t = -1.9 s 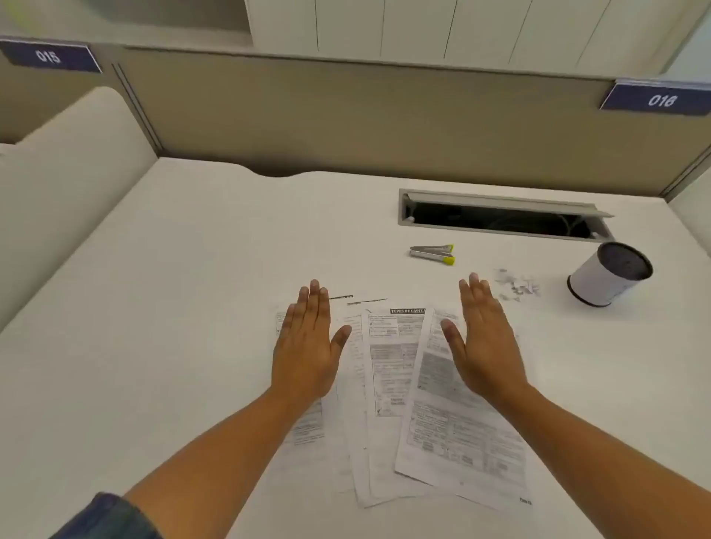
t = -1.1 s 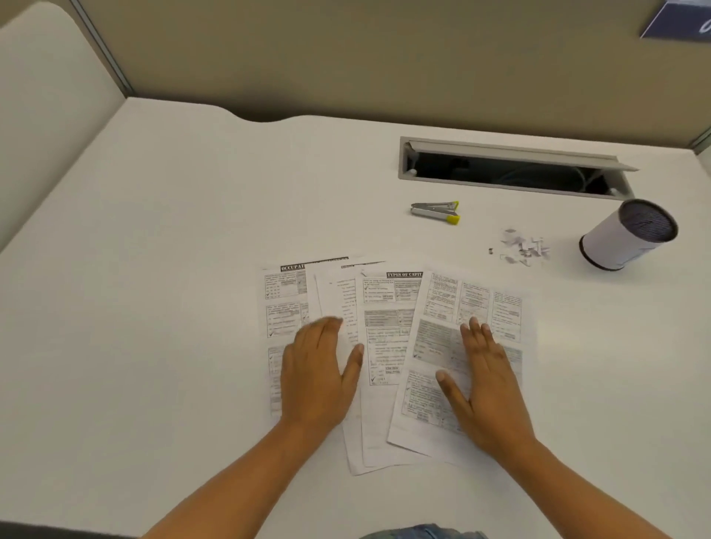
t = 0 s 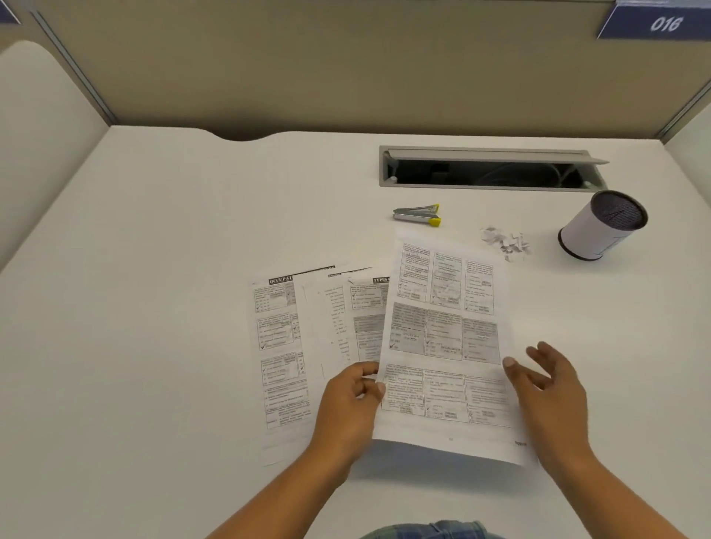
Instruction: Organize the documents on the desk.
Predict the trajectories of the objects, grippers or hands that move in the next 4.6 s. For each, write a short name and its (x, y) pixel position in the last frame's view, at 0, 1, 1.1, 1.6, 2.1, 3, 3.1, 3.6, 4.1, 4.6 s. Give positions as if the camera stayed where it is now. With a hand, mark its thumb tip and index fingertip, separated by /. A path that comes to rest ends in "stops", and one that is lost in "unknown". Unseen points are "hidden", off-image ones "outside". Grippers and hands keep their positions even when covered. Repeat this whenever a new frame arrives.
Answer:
stack of printed papers: (447, 345) (427, 328) (426, 329) (425, 336) (426, 336) (424, 329) (434, 330) (420, 360) (455, 361) (411, 347)
printed sheet with text lines: (336, 345) (336, 345) (336, 345) (336, 345) (336, 345) (330, 315) (327, 315) (320, 337) (322, 371) (313, 302)
left hand: (378, 382)/(390, 366) (353, 351)/(317, 340) (357, 351)/(313, 341) (360, 344)/(342, 344) (338, 297)/(317, 269) (367, 347)/(370, 350) (366, 341)/(361, 330) (361, 342)/(355, 325) (333, 347)/(328, 325) (368, 339)/(376, 314)
right hand: (506, 360)/(533, 340) (462, 349)/(451, 345) (461, 351)/(451, 347) (460, 352)/(451, 348) (462, 350)/(453, 345) (472, 346)/(460, 339) (491, 341)/(478, 335) (459, 362)/(447, 364) (490, 361)/(484, 358) (460, 345)/(442, 337)

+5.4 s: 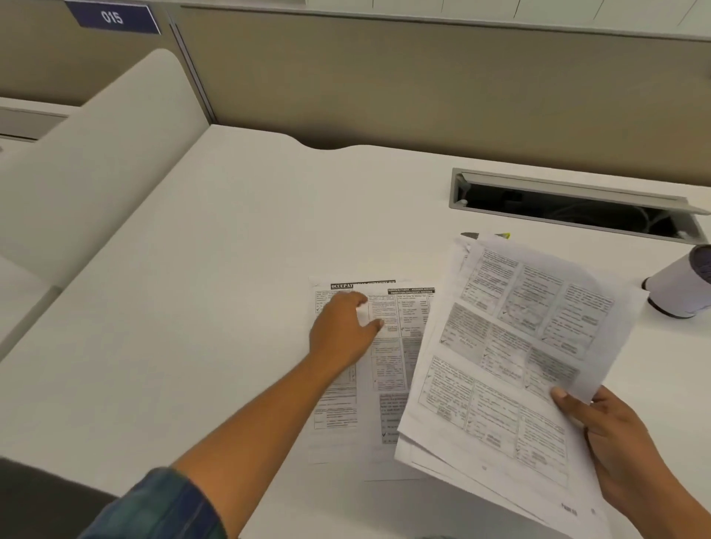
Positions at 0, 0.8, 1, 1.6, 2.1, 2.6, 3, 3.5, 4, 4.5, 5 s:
stack of printed papers: (513, 372) (506, 364) (504, 360) (501, 361) (513, 365) (532, 369) (522, 374) (474, 359) (484, 311) (499, 281) (495, 283)
printed sheets with grey boxes: (383, 378) (383, 378) (379, 368) (368, 362) (377, 372) (355, 340) (395, 311) hidden hidden hidden hidden
left hand: (385, 319)/(364, 296) (387, 316)/(368, 282) (380, 309)/(369, 274) (341, 304)/(313, 264) (354, 334)/(323, 320) (299, 305)/(304, 305) (327, 260)/(337, 256) (402, 279)/(385, 260) (439, 285)/(443, 268) (466, 210)/(473, 223) (411, 202)/(461, 247)
right hand: (551, 390)/(540, 372) (542, 388)/(532, 368) (540, 384)/(531, 365) (539, 385)/(531, 367) (549, 387)/(542, 370) (571, 392)/(565, 369) (550, 378)/(541, 362) (523, 369)/(512, 343) (537, 321)/(524, 301) (560, 270)/(557, 240) (551, 277)/(551, 248)

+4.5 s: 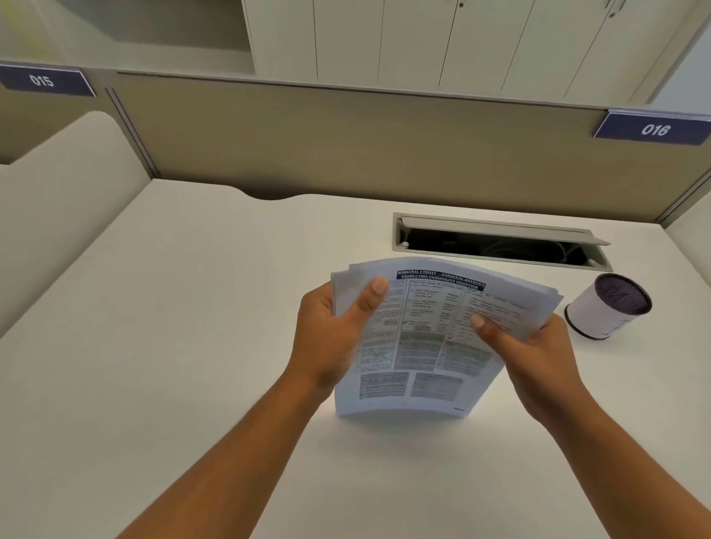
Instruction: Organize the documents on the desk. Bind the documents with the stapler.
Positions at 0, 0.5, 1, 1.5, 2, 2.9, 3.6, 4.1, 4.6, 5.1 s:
stack of printed papers: (422, 336) (416, 340) (425, 338) (429, 331) (429, 328) (425, 331) (421, 341) (400, 385) (392, 389) (392, 387)
small silver and yellow stapler: (424, 279) (424, 279) (424, 279) (424, 279) (424, 279) (424, 279) (424, 279) (424, 279) (427, 280) (433, 254)
left hand: (383, 274)/(394, 282) (335, 267)/(379, 311) (388, 308)/(395, 289) (393, 315)/(400, 297) (394, 317)/(399, 292) (387, 329)/(385, 302) (381, 303)/(387, 290) (357, 314)/(364, 309) (351, 321)/(358, 317) (351, 321)/(359, 318)
right hand: (474, 320)/(469, 292) (467, 328)/(462, 303) (477, 323)/(462, 305) (462, 333)/(465, 304) (452, 340)/(458, 309) (466, 348)/(461, 326) (469, 344)/(460, 331) (465, 339)/(471, 330) (436, 292)/(440, 269) (428, 258)/(435, 246)

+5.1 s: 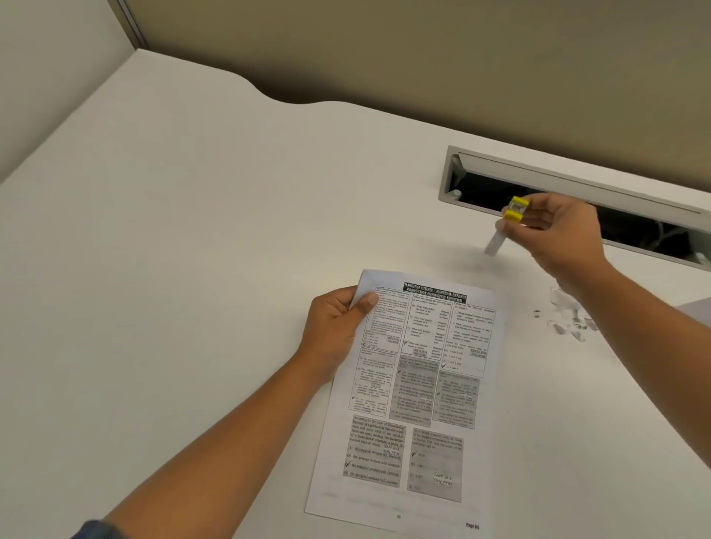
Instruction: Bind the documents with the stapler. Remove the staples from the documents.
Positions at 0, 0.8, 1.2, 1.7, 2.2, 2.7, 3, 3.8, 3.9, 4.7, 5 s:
stack of printed papers: (413, 391) (411, 395) (410, 398) (409, 400) (412, 400) (413, 395) (416, 392) (416, 391) (416, 393) outside outside
small silver and yellow stapler: (507, 224) (394, 292) (389, 295) (384, 294) (404, 282) (451, 246) (457, 252) (460, 256) (461, 256) (496, 307) (496, 307)
left hand: (373, 296)/(384, 292) (374, 298)/(387, 300) (376, 298)/(381, 303) (380, 300)/(387, 297) (380, 303)/(385, 301) (378, 302)/(383, 299) (379, 302)/(384, 299) (379, 302)/(385, 299) (381, 303)/(388, 299) (458, 450)/(496, 429) outside
right hand: (494, 225)/(508, 209) (383, 306)/(367, 276) (374, 301)/(369, 281) (376, 294)/(374, 289) (386, 297)/(382, 269) (448, 259)/(443, 224) (470, 268)/(467, 239) (477, 273)/(479, 242) (477, 272)/(482, 240) (553, 508)/(510, 511) outside

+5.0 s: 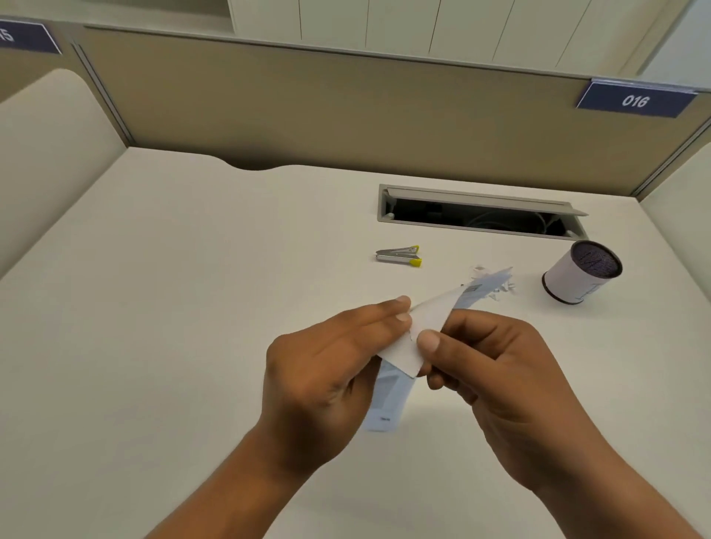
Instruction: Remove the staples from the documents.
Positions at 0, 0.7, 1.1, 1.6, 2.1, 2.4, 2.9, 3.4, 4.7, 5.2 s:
stack of printed papers: (411, 345) (434, 360) (444, 370) (458, 377) (463, 352) (440, 367) (432, 303) (378, 289) (339, 272) (357, 266)
small silver and yellow stapler: (399, 256) (399, 256) (399, 256) (399, 256) (399, 256) (399, 256) (399, 256) (399, 256) (392, 253) (456, 169)
left hand: (385, 326)/(395, 307) (435, 314)/(448, 307) (449, 321)/(461, 318) (455, 348)/(418, 362) (442, 313)/(424, 326) (450, 318)/(454, 315) (412, 321)/(440, 275) (385, 299)/(400, 325) (359, 266)/(370, 262) (373, 262)/(389, 251)
right hand: (417, 346)/(405, 354) (487, 299)/(442, 320) (465, 326)/(456, 339) (460, 347)/(439, 363) (491, 329)/(450, 354) (487, 315)/(451, 337) (462, 304)/(431, 310) (394, 312)/(406, 311) (396, 255)/(395, 251) (444, 157)/(434, 169)

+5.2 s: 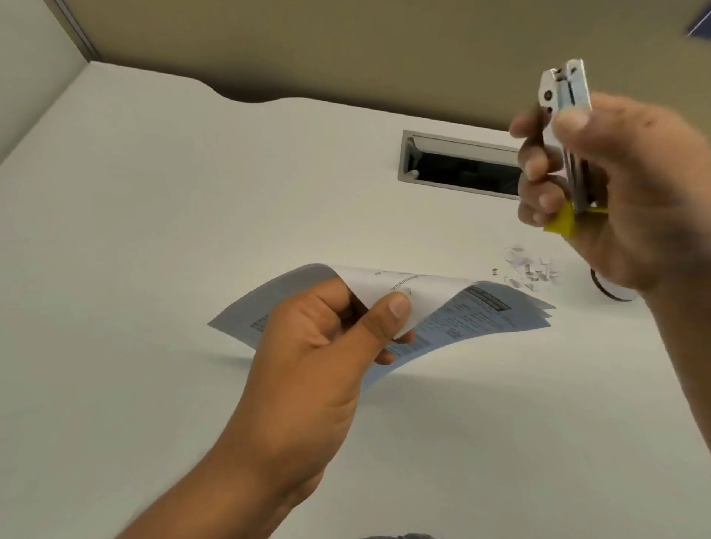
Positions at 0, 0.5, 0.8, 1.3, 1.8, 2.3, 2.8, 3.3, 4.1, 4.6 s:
stack of printed papers: (380, 300) hidden hidden hidden (330, 524) (320, 465) (295, 383) hidden hidden hidden
small silver and yellow stapler: (570, 144) hidden hidden hidden outside hidden outside hidden hidden hidden

